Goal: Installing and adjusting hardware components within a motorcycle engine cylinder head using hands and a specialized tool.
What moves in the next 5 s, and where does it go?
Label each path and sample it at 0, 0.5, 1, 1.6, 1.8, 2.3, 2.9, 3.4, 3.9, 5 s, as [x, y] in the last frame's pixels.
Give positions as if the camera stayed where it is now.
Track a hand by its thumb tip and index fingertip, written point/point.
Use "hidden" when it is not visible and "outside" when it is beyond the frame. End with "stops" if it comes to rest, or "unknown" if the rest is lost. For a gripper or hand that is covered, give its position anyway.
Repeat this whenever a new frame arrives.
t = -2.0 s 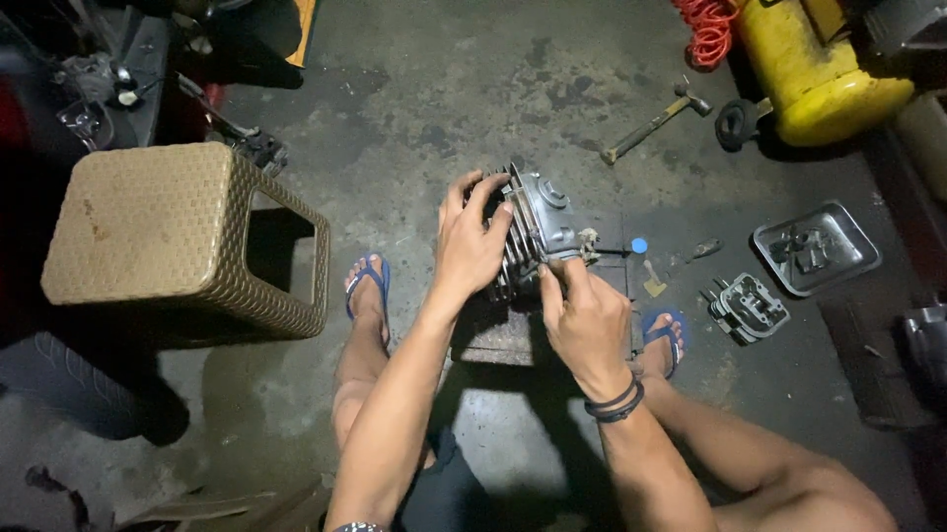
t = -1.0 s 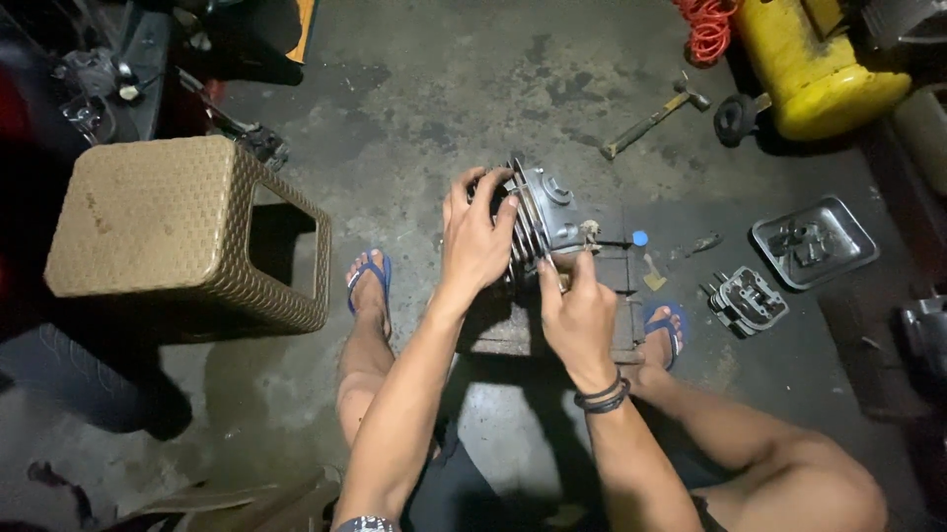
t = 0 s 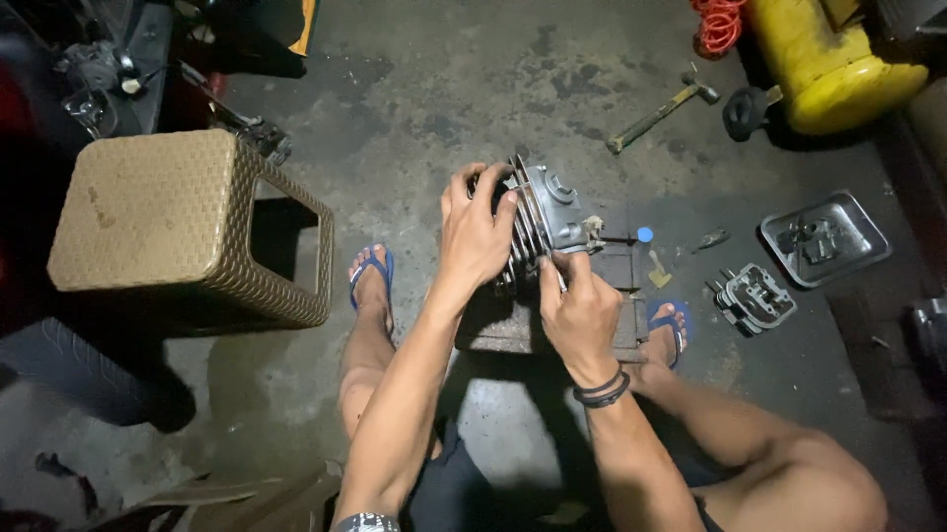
slim metal rod tool: [553, 265] [558, 284] [553, 263] [555, 271] [557, 286] [607, 265] [647, 202] [610, 206] [576, 198] [557, 191]
left hand: [512, 197]/[507, 168] [510, 196]/[507, 168] [510, 195]/[507, 168] [511, 196]/[508, 167] [510, 195]/[504, 168] [511, 189]/[505, 164] [503, 198]/[500, 169] [507, 207]/[504, 174] [499, 204]/[470, 166] [497, 206]/[471, 167]
right hand: [545, 262]/[554, 262] [553, 279]/[558, 283] [551, 260]/[557, 266] [556, 268]/[561, 269] [550, 281]/[557, 286] [614, 275]/[618, 266] [639, 211]/[634, 194] [585, 216]/[592, 196] [559, 200]/[555, 187] [535, 200]/[541, 192]

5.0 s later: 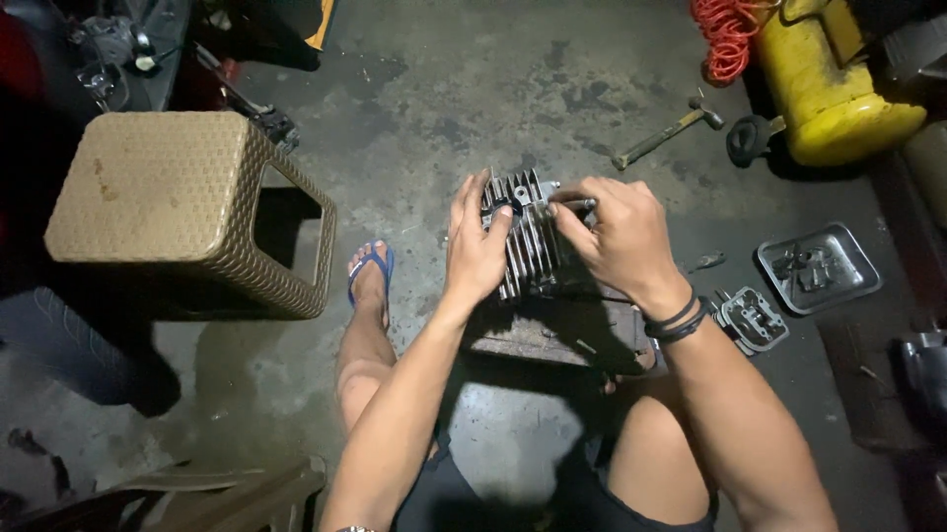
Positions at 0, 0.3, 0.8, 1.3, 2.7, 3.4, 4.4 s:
slim metal rod tool: [574, 204] [576, 213] [576, 270] [577, 265] hidden [657, 240] [615, 304]
right hand: [551, 210]/[558, 203] [554, 217]/[560, 209] [566, 278]/[572, 266] [578, 274]/[581, 264] [547, 217]/[561, 218] [658, 248]/[672, 244] [601, 338]/[604, 322]

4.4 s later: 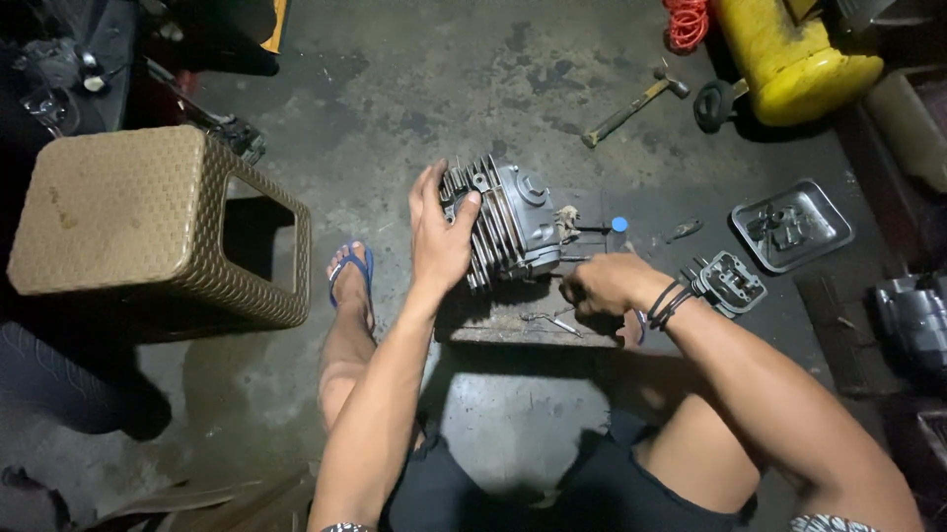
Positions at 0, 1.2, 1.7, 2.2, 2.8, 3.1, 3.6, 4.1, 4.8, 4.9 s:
thin metal pick: [568, 309] [507, 190] [497, 194] [500, 190] [501, 188] [499, 188] [500, 195] [500, 202] [523, 213] [519, 208]
right hand: [583, 313]/[586, 297] [530, 202]/[521, 188] [520, 210]/[507, 199] [523, 203]/[510, 189] [515, 192]/[515, 183] [508, 189]/[508, 180] [509, 202]/[511, 194] [512, 204]/[515, 204] [531, 220]/[533, 212] [525, 217]/[528, 207]

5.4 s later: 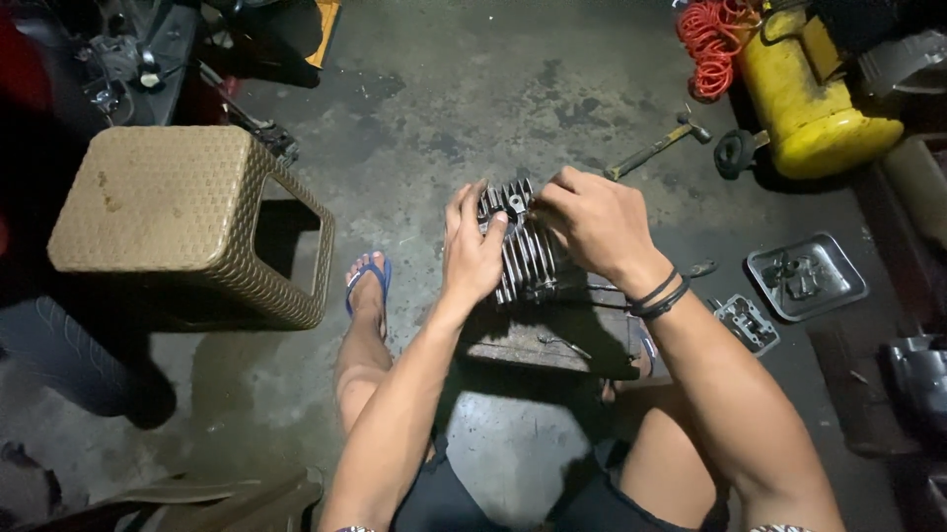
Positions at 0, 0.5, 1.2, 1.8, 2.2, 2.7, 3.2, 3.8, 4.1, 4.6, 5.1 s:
thin metal pick: [534, 205] [533, 206] [531, 206] [533, 202] [537, 223] [537, 230] [543, 258] [566, 251] [544, 227] [550, 276] [560, 237]
right hand: [543, 216]/[548, 208] [538, 213]/[554, 208] [535, 216]/[554, 209] [539, 212]/[555, 204] [546, 238]/[554, 228] [542, 239]/[553, 233] [549, 266]/[563, 258] [574, 259]/[573, 246] [557, 236]/[550, 222] [559, 288]/[565, 276] [581, 253]/[568, 238]

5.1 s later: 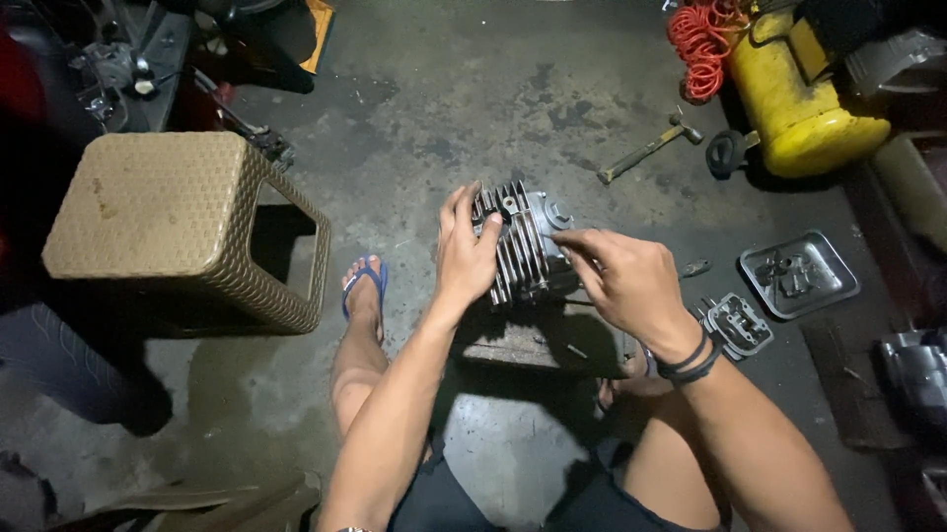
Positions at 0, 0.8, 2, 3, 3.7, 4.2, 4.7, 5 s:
right hand: [575, 254]/[561, 239] [553, 252]/[558, 252] [539, 254]/[546, 257] [569, 255]/[563, 234] [580, 236]/[569, 218] stops

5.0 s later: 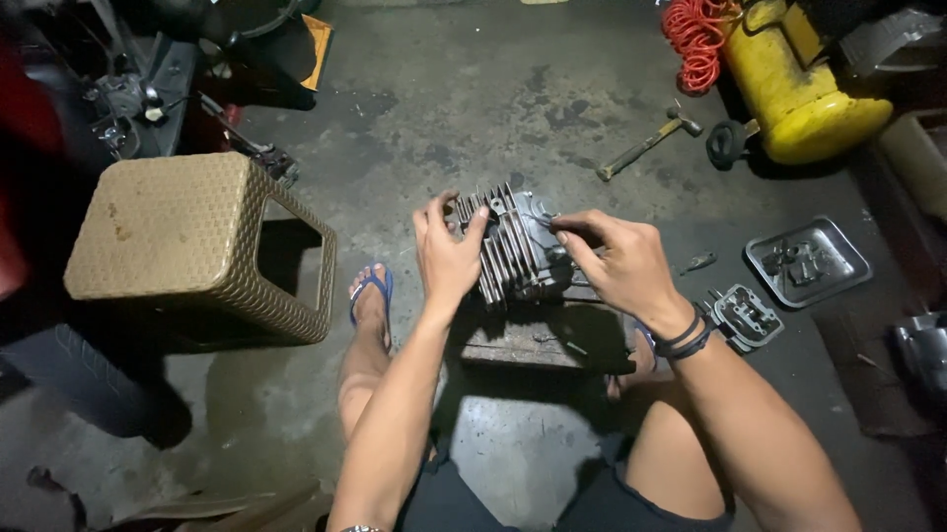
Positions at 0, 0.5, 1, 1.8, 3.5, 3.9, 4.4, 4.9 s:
finned metal cylinder head: [509, 247] [503, 235] [502, 222] [517, 214] [205, 422] [370, 296] [477, 234] [487, 224]
gray utility knife: [698, 262] [698, 262] [698, 262] [698, 262] [554, 207] [579, 162] [468, 149] [498, 130]
left hand: [489, 213]/[457, 191] [482, 191]/[465, 185] [476, 187]/[466, 179] [517, 210]/[491, 176] [143, 502]/[77, 451] [355, 326]/[315, 281] [482, 239]/[445, 196] [451, 280]/[445, 263]
right hand: [568, 235]/[555, 222] [547, 230]/[537, 215] [546, 206]/[537, 190] [548, 195]/[539, 177] [544, 237]/[547, 223] [558, 207]/[565, 197] [482, 199]/[469, 186] [504, 187]/[502, 181]

